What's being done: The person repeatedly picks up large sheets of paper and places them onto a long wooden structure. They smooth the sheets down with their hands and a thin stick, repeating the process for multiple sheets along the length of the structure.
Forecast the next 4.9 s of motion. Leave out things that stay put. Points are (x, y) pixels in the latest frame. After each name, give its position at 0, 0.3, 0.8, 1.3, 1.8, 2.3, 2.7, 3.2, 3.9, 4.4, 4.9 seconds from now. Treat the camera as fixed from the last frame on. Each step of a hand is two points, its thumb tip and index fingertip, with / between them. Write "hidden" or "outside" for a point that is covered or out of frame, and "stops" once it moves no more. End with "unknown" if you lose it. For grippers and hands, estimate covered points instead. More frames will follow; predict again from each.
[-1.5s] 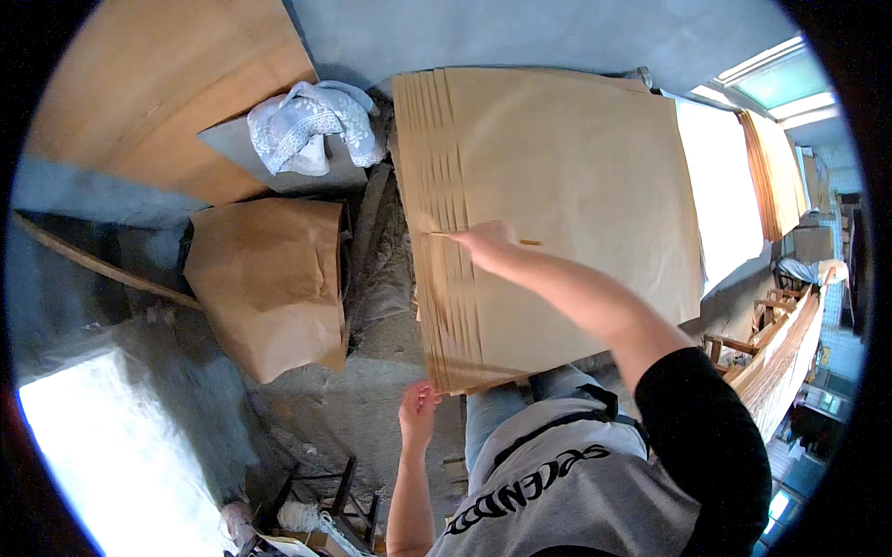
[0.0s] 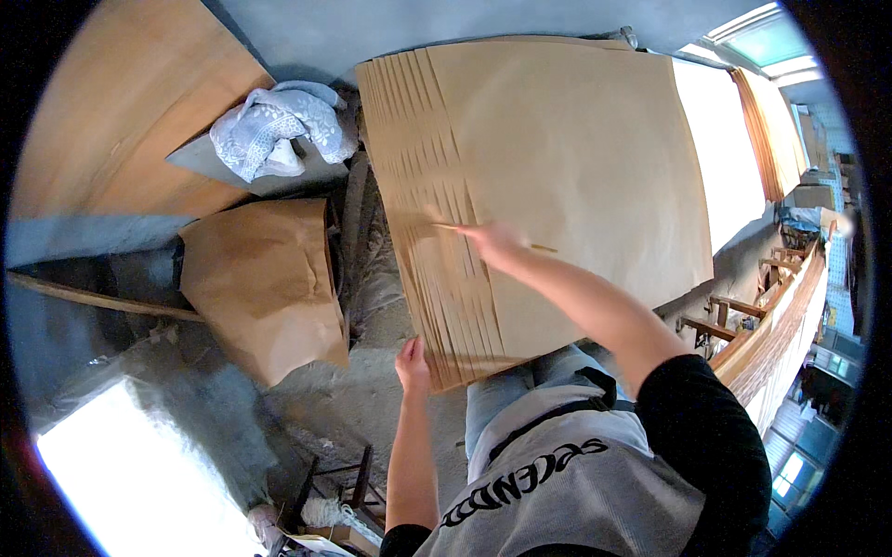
thin wooden stick: (493, 237) (497, 242) (493, 255) (492, 260) (551, 241) (546, 285) (543, 288) (556, 260) (570, 235) (577, 236) (634, 329)
bunch of brown paper sheets: (546, 195) (549, 198) (557, 197) (562, 198) (573, 205) (578, 208) (581, 198) (580, 195) (585, 206) (582, 233) (602, 226)
left hand: (420, 340)/(423, 341) (417, 336)/(419, 337) (414, 333)/(416, 335) (412, 333)/(413, 335) (463, 341)/(459, 319) (509, 316)/(494, 307) (500, 306)/(494, 311) (502, 305)/(493, 311) (487, 328)/(475, 324) (496, 324)/(490, 317) (574, 336)/(571, 329)
right hand: (485, 240)/(461, 232) (486, 243)/(463, 232) (484, 252)/(459, 245) (476, 258)/(453, 249) (552, 250)/(548, 246) (539, 281)/(543, 278) (534, 285)/(538, 281) (563, 266)/(562, 262) (556, 234)/(533, 227) (579, 239)/(570, 234) (628, 341)/(624, 341)

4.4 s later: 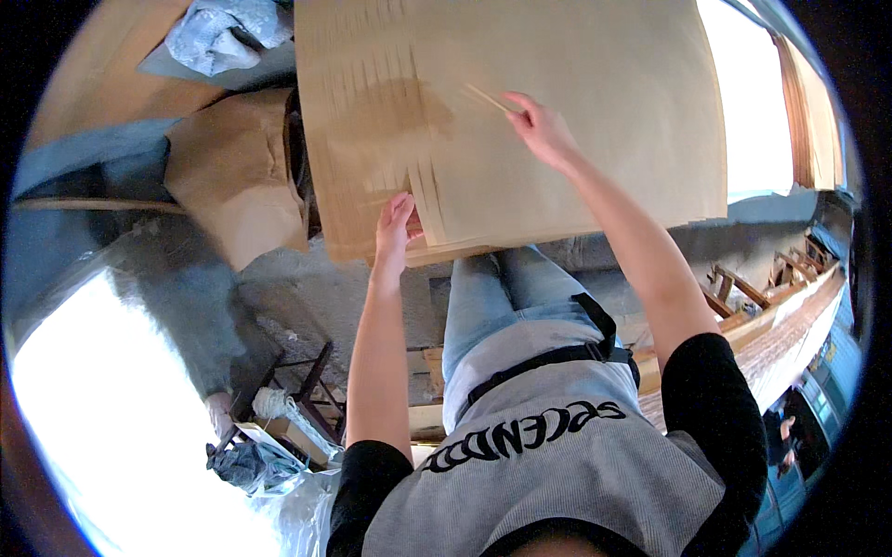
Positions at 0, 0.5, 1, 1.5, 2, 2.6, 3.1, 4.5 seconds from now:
thin wooden stick: (513, 113) (593, 249) (647, 243) (638, 243) (640, 222) (702, 235) (710, 200) (742, 205)
bunch of brown paper sheets: (523, 111) (545, 106) (560, 97) (540, 77) (523, 72) (537, 88) (532, 88) (530, 80)
large white paper sheet: (753, 104) (753, 104) (753, 104) (753, 104) (753, 104) (753, 104) (744, 120) (739, 93)
left hand: (410, 205)/(410, 199) (503, 234)/(505, 228) (462, 218)/(466, 220) (469, 262)/(463, 249) (445, 233)/(446, 238) (419, 234)/(426, 244) (416, 240)/(420, 250) (448, 239)/(451, 243)
right hand: (513, 116)/(507, 111) (581, 261)/(578, 261) (647, 213)/(642, 229) (634, 223)/(634, 219) (630, 200)/(627, 205) (699, 210)/(692, 215) (705, 192)/(705, 193) (746, 179)/(747, 189)

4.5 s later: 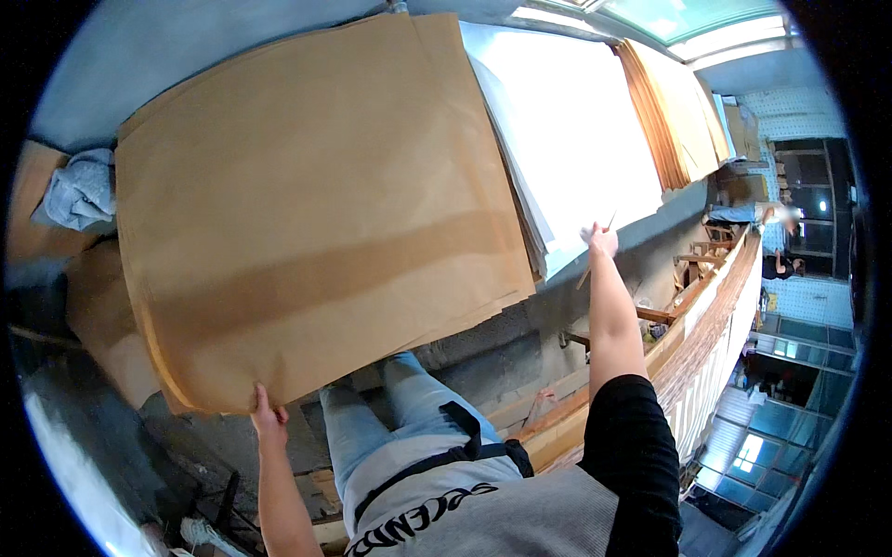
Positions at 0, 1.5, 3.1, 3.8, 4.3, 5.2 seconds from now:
thin wooden stick: (596, 251) (379, 354) (519, 310) (516, 313) (505, 338) (482, 347)
bunch of brown paper sheets: (314, 209) (312, 377) (186, 344) (189, 351) (167, 333) (157, 338)
large white paper sheet: (564, 132) (248, 253) (272, 288) (276, 297) (286, 295) (333, 278)
left hand: (259, 384)/(267, 386) (272, 379)/(282, 383) (243, 404)/(251, 401) (244, 407)/(250, 401) (243, 401)/(256, 402) (233, 425)/(247, 422)
right hand: (594, 222)/(599, 232) (363, 345)/(364, 345) (507, 282)/(509, 287) (505, 287)/(506, 289) (499, 298)/(494, 304) (474, 327)/(467, 337)

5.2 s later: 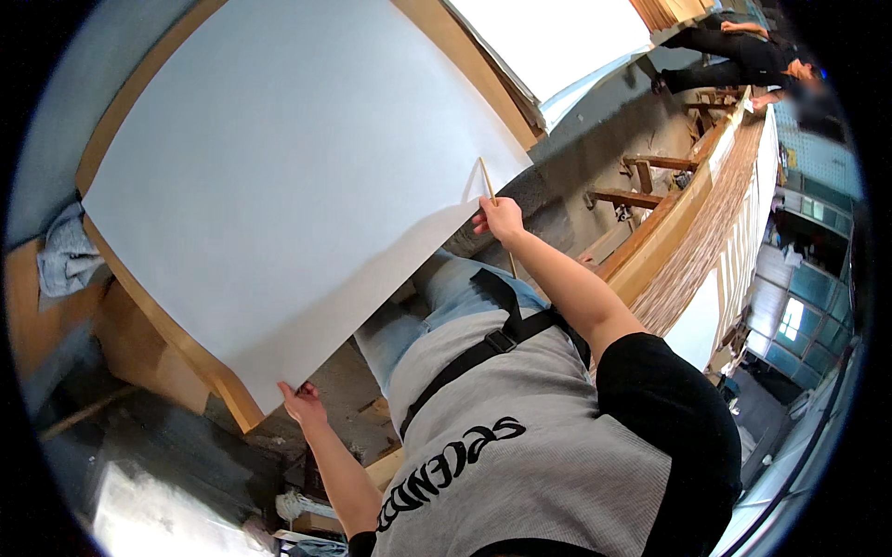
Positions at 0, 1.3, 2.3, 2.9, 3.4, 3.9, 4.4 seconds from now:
thin wooden stick: (498, 217) (648, 295) hidden (533, 433) (514, 424) (507, 425) (505, 430)
bunch of brown paper sheets: (174, 334) outside (753, 435) (724, 350) (702, 331) (699, 327) (696, 320)
large white paper sheet: (300, 188) (614, 202) hidden (623, 393) (601, 382) stops
right hand: (482, 198)/(478, 211) (663, 270)/(640, 270) outside (541, 452)/(534, 445) (523, 439)/(518, 433) (516, 442)/(514, 434) (514, 445)/(515, 437)

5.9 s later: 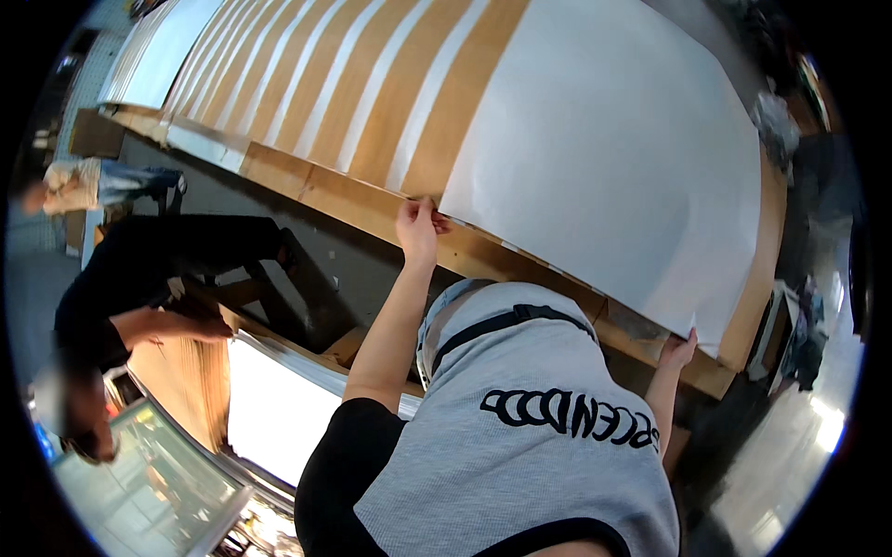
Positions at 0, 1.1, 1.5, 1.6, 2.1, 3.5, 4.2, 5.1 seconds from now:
thin wooden stick: (683, 344) (674, 337) (657, 352) (657, 348) (627, 381) (576, 476) (565, 426) (482, 437)
bunch of brown paper sheets: (463, 91) (513, 69) (552, 59) (509, 43) (587, 54) hidden hidden hidden
large white paper sheet: (613, 160) (625, 167) (632, 164) (643, 173) (674, 199) hidden hidden hidden
bunch of brown paper sheets: hidden (601, 509) (601, 509) (601, 509) (601, 509) (559, 535) (561, 526) (526, 522)
left hand: (422, 200)/(424, 209) (483, 232)/(488, 229) (475, 232)/(479, 228) (472, 233)/(477, 228) (534, 236)/(543, 233) (609, 496)/(608, 493) (611, 478)/(602, 470) (614, 466)/(615, 459)
right hand: (694, 327)/(690, 318) (688, 324)/(674, 323) (674, 334)/(660, 336) (674, 327)/(660, 330) (627, 377)/(618, 382) (581, 478)/(579, 471) (566, 430)/(567, 422) (488, 440)/(488, 436)

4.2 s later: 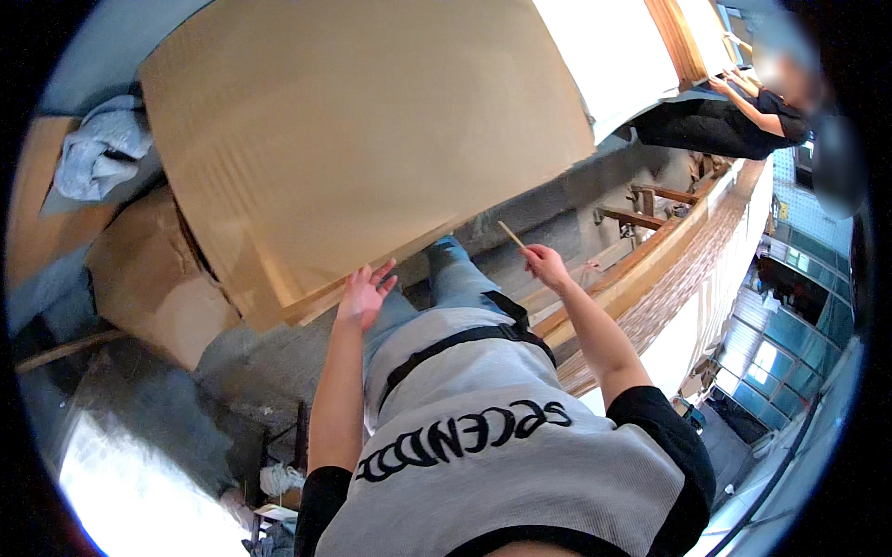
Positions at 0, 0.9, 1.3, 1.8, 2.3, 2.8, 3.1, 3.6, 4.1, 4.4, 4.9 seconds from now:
thin wooden stick: (527, 251) (586, 179) (608, 134) (596, 123) (619, 110) (630, 125) (565, 81) (321, 266) (460, 239) (559, 193) (548, 177)
bunch of brown paper sheets: (369, 139) (482, 112) (443, 94) (441, 84) (438, 75) (432, 75) (366, 91) (228, 100) (415, 256) (462, 226) (438, 227)
large white paper sheet: (613, 49) (613, 49) (613, 49) (598, 44) (603, 32) (616, 26) (619, 40) (397, 143) (396, 116) (409, 113) (388, 116)
left hand: (356, 267)/(367, 253) (336, 269)/(347, 273) (326, 282)/(337, 284) (330, 285)/(339, 287) (332, 283)/(342, 283) (343, 276)/(351, 276) (355, 260)/(362, 261) (384, 259)/(391, 257) (376, 266)/(384, 266) (364, 268)/(374, 269) (364, 277)/(372, 278)
right hand: (526, 250)/(521, 253) (577, 178)/(576, 180) (597, 131)/(595, 136) (591, 124)/(594, 127) (608, 111)/(609, 115) (633, 95)/(627, 95) (559, 73)/(546, 75) (325, 276)/(329, 266) (443, 249)/(441, 244) (548, 172)/(544, 173) (546, 144)/(547, 154)

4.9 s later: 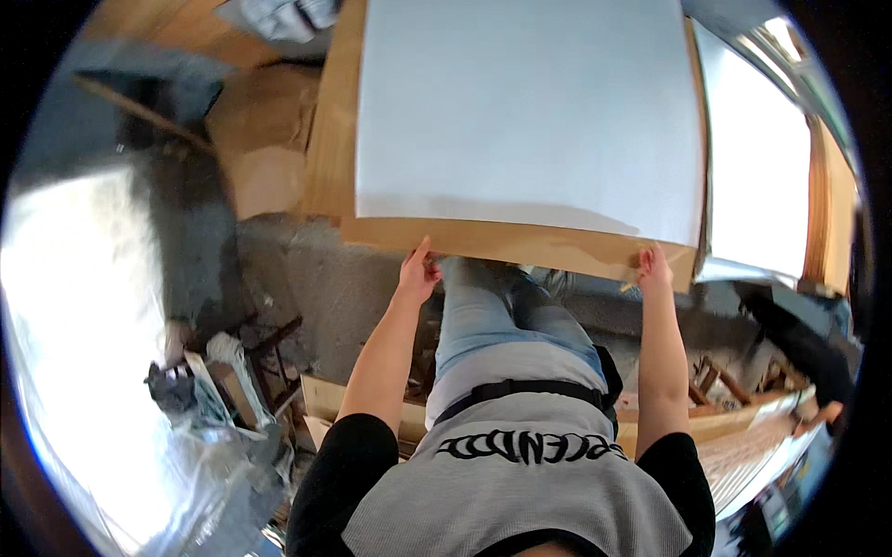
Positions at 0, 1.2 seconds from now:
thin wooden stick: (641, 273) (660, 308)
bunch of brown paper sheets: (516, 242) (372, 154)
large white paper sheet: (530, 111) (536, 146)
left hand: (425, 241)/(432, 248) (392, 237)/(402, 240)
right hand: (657, 241)/(653, 251) (672, 276)/(668, 280)

